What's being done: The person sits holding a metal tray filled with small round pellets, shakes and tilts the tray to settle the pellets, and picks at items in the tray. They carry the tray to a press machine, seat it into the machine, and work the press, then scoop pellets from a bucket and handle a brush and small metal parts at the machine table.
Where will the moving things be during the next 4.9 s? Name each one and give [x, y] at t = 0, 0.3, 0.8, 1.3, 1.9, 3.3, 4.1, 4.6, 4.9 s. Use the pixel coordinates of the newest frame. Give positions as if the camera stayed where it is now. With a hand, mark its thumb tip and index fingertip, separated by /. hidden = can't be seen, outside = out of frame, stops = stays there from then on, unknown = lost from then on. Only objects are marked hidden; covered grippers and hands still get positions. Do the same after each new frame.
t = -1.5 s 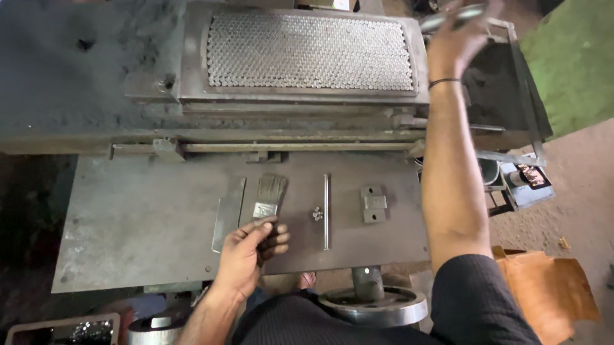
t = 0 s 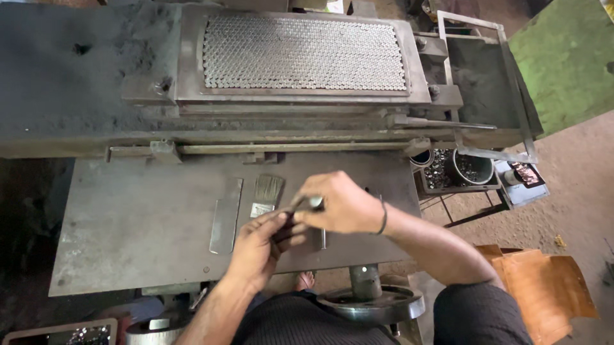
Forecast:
short thick steel cylinder: [315, 203] [313, 213] [314, 217] [436, 56] hidden [433, 42] [452, 32] [425, 37] [421, 39]
handful of small metal pellets: [279, 237] [284, 236] [287, 240] [266, 235] [261, 230] [266, 242] [265, 247] stops
left hand: [280, 216]/[294, 213] [282, 214]/[299, 213] [288, 219]/[303, 210] [267, 218]/[280, 208] [258, 217]/[272, 211] [270, 220]/[278, 214] [271, 223]/[280, 219] [271, 227]/[280, 222] [264, 227]/[273, 222]
right hand: [301, 219]/[298, 207] [297, 218]/[292, 210] [299, 221]/[297, 211] [416, 69]/[417, 70] [402, 57]/[412, 59] [434, 29]/[446, 22] [459, 16]/[492, 4] [426, 29]/[452, 9] [426, 19]/outside

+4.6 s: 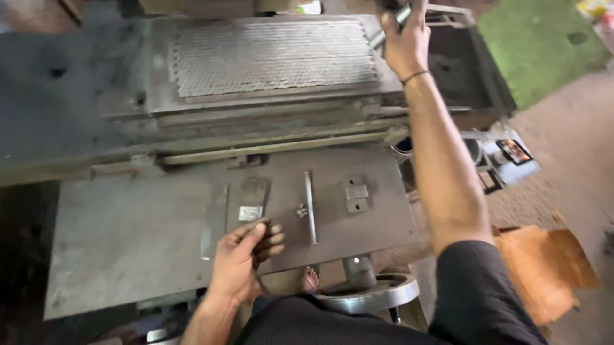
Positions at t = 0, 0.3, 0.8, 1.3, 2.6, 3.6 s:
short thick steel cylinder: [390, 27] [387, 30] [417, 9] [384, 29] [414, 45] [324, 204]
handful of small metal pellets: [255, 249] [252, 250] [251, 248] [249, 251] [249, 254] [312, 246]
left hand: [258, 227]/[267, 222] [252, 228]/[261, 223] [253, 228]/[262, 222] [248, 228]/[258, 222] [248, 239]/[259, 228] [304, 234]/[316, 224]
right hand: [390, 19]/outside [389, 10]/outside [392, 9]/outside [379, 18]/outside [413, 34]/[433, 28] [342, 208]/[338, 194]

